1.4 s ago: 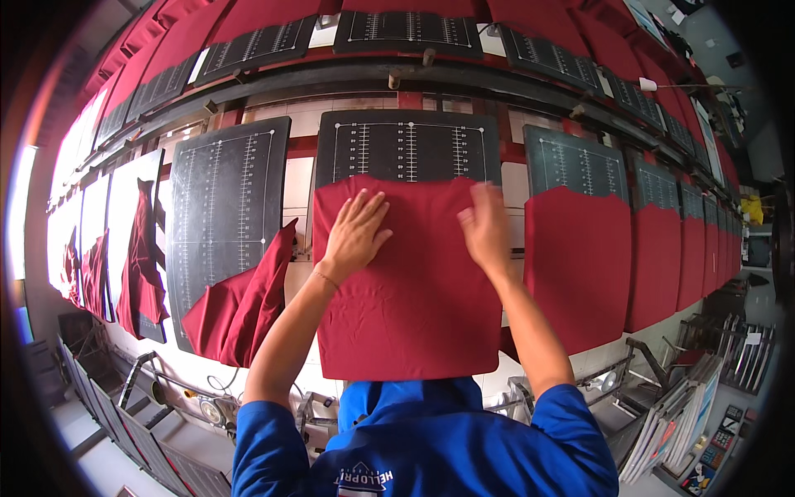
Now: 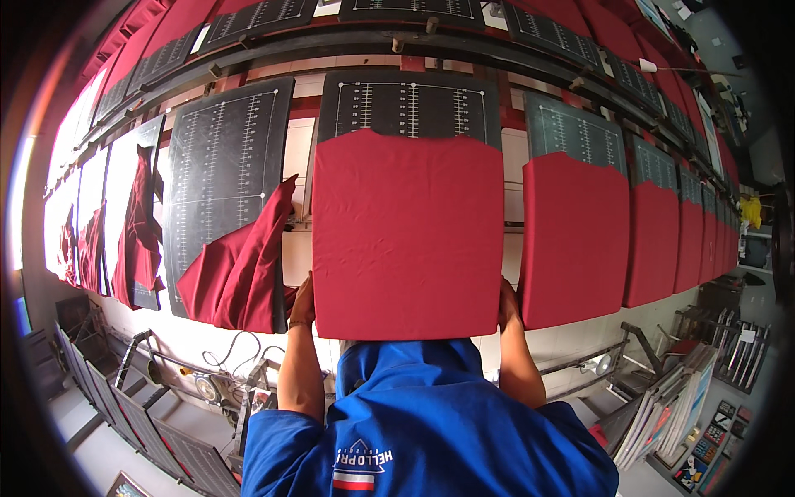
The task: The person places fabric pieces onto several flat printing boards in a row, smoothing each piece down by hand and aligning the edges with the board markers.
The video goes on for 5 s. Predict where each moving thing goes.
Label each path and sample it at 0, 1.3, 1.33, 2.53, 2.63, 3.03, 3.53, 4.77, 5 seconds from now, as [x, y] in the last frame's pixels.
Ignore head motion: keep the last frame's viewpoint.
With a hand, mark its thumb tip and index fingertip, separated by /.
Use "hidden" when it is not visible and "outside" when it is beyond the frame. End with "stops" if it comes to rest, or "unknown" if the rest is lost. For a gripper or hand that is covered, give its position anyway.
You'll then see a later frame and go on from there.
dark red fabric piece: [242, 273] [242, 273] [242, 273] [242, 273] [242, 273] [242, 273] [242, 273] [223, 208] [250, 208]
dark red fabric piece: [137, 242] [137, 242] [137, 242] [137, 242] [137, 242] [137, 242] [137, 242] [146, 231] [154, 230]
left hand: [310, 270]/[325, 269] [311, 277]/[323, 276] [310, 279]/[322, 277] [420, 182]/[399, 152] [460, 244]/[451, 210] [405, 322]/[400, 290] [222, 310]/[204, 301] [155, 237]/[142, 228] [166, 255]/[162, 249]
right hand: [498, 274]/[482, 272] [326, 202]/[335, 163] [325, 245]/[327, 205] [456, 306]/[453, 270] [467, 224]/[474, 187] [394, 263]/[393, 223] [306, 283]/[307, 245] [315, 254]/[330, 238] [317, 263]/[339, 251]

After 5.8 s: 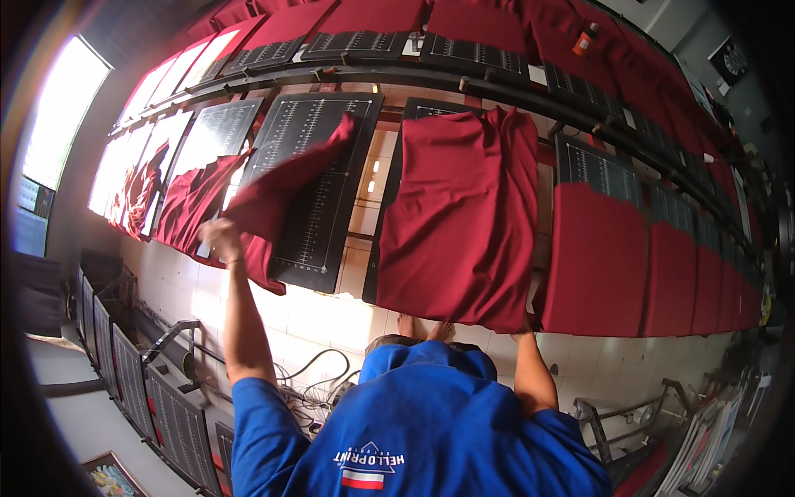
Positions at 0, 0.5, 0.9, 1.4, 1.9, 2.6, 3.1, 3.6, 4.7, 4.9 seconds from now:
dark red fabric piece: [460, 221] [471, 227] [467, 237] [469, 251] [463, 258] [465, 262] [470, 243] [473, 228] [471, 226] [470, 238]
left hand: [257, 220]/[252, 221] [394, 307]/[394, 305] [351, 319]/[353, 319] [363, 316]/[368, 314] [353, 323]/[359, 323] [364, 292]/[376, 297] [394, 183]/[394, 189] [394, 155]/[389, 161] [417, 171]/[409, 154] [382, 242]/[394, 248]
right hand: [533, 300]/[522, 294] [524, 302]/[510, 298] [530, 337]/[523, 331] [519, 378]/[516, 377] [537, 356]/[530, 357] [546, 319]/[525, 319] [560, 228]/[556, 230] [566, 197]/[574, 213] [557, 193]/[568, 187] [549, 268]/[533, 271]

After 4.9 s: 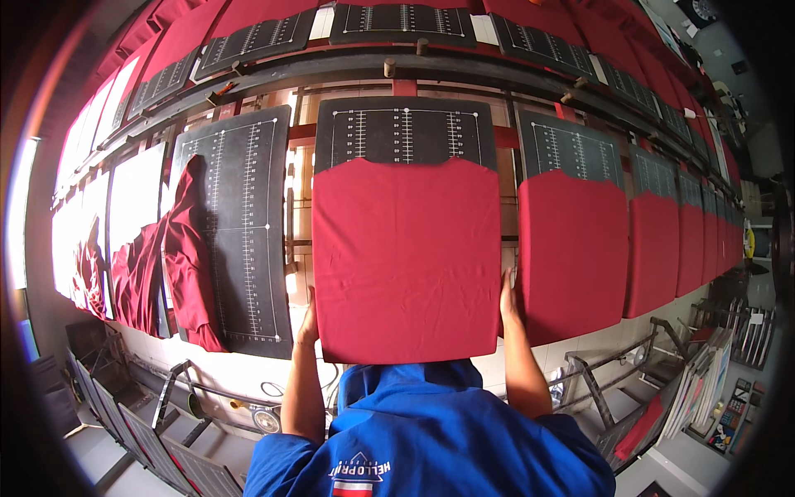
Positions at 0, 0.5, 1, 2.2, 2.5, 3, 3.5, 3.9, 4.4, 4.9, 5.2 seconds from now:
dark red fabric piece: [186, 258] [186, 258] [186, 258] [186, 258] [186, 258] [186, 258] [186, 258] [186, 258] [199, 274] [279, 242] [227, 266]
left hand: [311, 289]/[327, 284] [317, 301]/[327, 300] [310, 301]/[324, 303] [326, 381]/[314, 374] [369, 309]/[344, 283] [473, 326]/[473, 292] [348, 218]/[319, 196] [318, 376]/[331, 367] [208, 337]/[213, 333] [165, 331]/[172, 335] [157, 309]/[150, 304]
right hand: [506, 266]/[487, 266] [498, 305]/[481, 302] [456, 273]/[461, 250] [309, 240]/[308, 201] [453, 191]/[478, 166] [451, 198]/[462, 163] [442, 331]/[464, 300] [323, 308]/[338, 275] [202, 310]/[196, 304] [315, 237]/[325, 227] [219, 341]/[219, 330]

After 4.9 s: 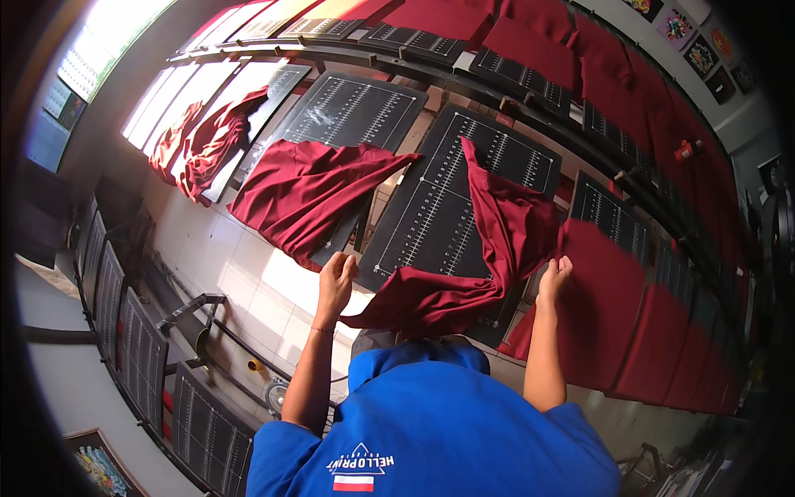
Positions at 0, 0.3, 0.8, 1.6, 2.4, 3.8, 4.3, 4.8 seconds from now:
dark red fabric piece: [497, 248] [499, 242] [472, 232] [486, 153] [467, 226] [453, 260] [458, 248] [460, 240]
dark red fabric piece: [304, 193] [308, 191] [288, 187] stops
left hand: [350, 256]/[350, 265] [319, 228]/[312, 219] [354, 256]/[351, 228] outside [303, 249]/[303, 255] [342, 294]/[349, 303] [400, 174]/[403, 184] [403, 148]/[400, 151]
right hand: [557, 260]/[561, 257] [432, 300]/[432, 291] [382, 272]/[385, 265] [723, 168]/[723, 170] [575, 347]/[573, 339] [499, 377]/[497, 376] [544, 251]/[532, 255] [565, 226]/[563, 230]

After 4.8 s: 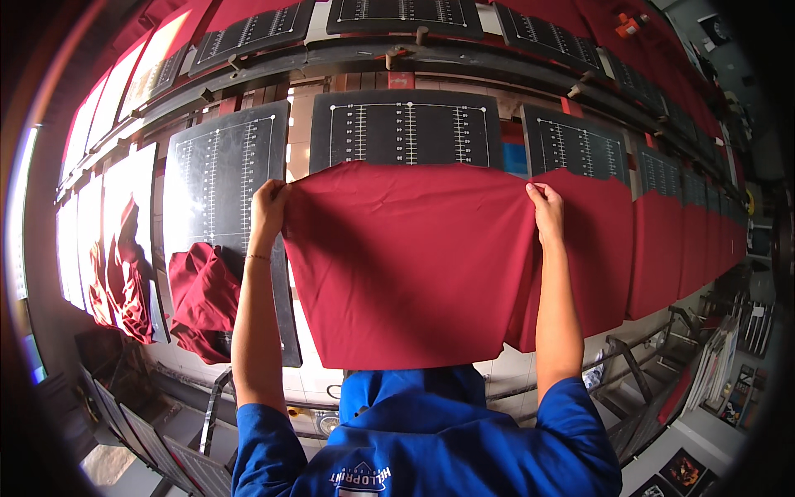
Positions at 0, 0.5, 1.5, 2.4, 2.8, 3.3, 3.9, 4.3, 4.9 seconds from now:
left hand: [289, 185]/[289, 187] [293, 182]/[288, 188] [312, 308]/[336, 302] [311, 314]/[327, 311] [304, 361]/[313, 368] [332, 396]/[338, 400] [371, 294]/[343, 265] [407, 189]/[382, 157] [343, 333]/[314, 311]
right hand: [529, 184]/[527, 187] [525, 183]/[528, 188] [497, 309]/[480, 310] [417, 249]/[420, 208] [387, 216]/[402, 178] [336, 210]/[354, 167] [438, 184]/[462, 153] [442, 320]/[438, 283] [435, 349]/[454, 317]

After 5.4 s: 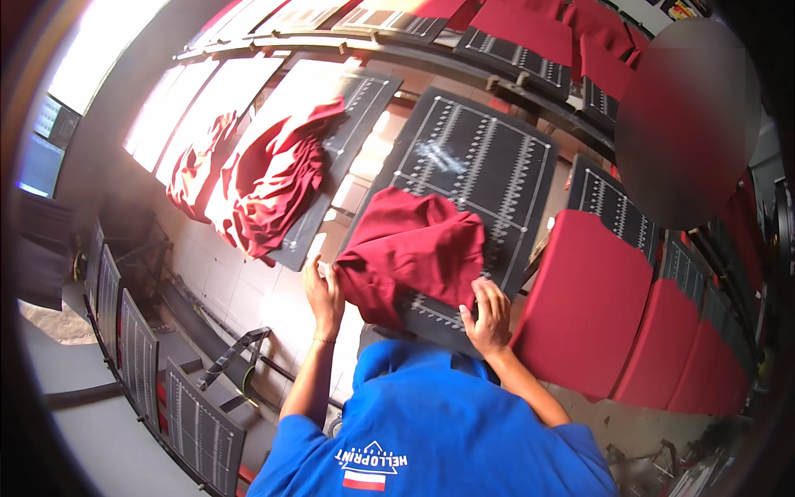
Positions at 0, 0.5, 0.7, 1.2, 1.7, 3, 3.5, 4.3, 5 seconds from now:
dark red fabric piece: [410, 252] [395, 262] [399, 265] [395, 270] [394, 295] [444, 250] [439, 238] [439, 251] [442, 246]
left hand: [338, 269]/[333, 258] [322, 292]/[337, 290] [298, 251]/[326, 228] [290, 259]/[317, 250] [235, 166]/[254, 157] [308, 301]/[308, 297] [337, 258]/[354, 266] [374, 161]/[391, 175] [382, 140]/[379, 146]
right hand: [463, 308]/[476, 288] [434, 276]/[433, 281] [542, 258]/[519, 243] [477, 328]/[471, 305] [613, 392]/[616, 352] [483, 404]/[484, 401] [507, 323]/[493, 316] [544, 237]/[532, 241] [558, 217]/[557, 225]

